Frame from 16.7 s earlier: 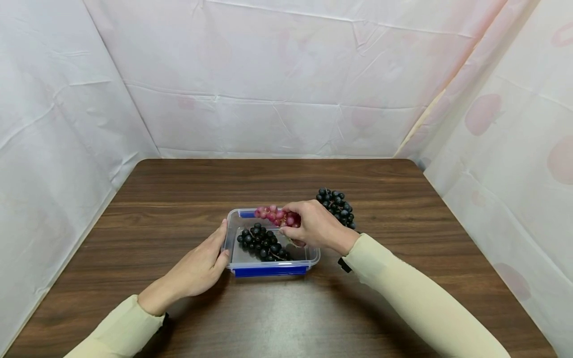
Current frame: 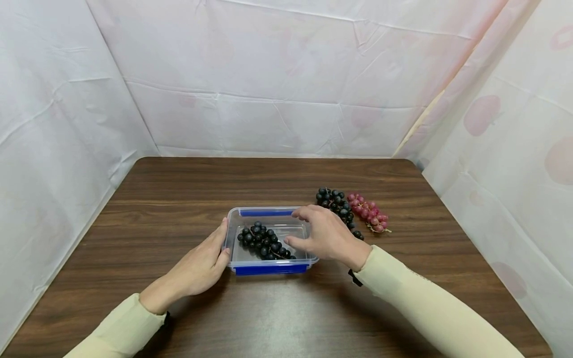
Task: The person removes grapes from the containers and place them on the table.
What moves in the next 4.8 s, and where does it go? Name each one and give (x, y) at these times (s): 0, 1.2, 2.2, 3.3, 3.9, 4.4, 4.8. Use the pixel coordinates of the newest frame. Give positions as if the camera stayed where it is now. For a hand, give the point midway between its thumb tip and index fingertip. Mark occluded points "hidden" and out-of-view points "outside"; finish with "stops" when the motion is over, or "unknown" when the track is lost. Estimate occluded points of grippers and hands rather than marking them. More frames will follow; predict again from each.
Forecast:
right hand: (287, 229) (273, 235) (267, 236) (262, 239) (258, 242) (260, 249) (262, 247)

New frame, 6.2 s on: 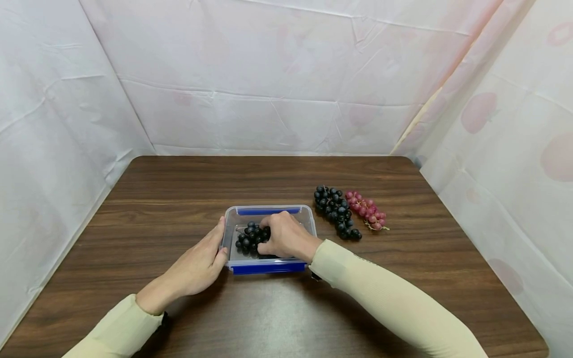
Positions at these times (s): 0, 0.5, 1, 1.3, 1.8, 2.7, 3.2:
bunch of black grapes: (261, 240) (263, 232) (265, 228) (267, 225) (270, 220) (277, 214) (282, 211)
right hand: (257, 238) (257, 231) (259, 225) (261, 222) (264, 218) (272, 211) (277, 209)

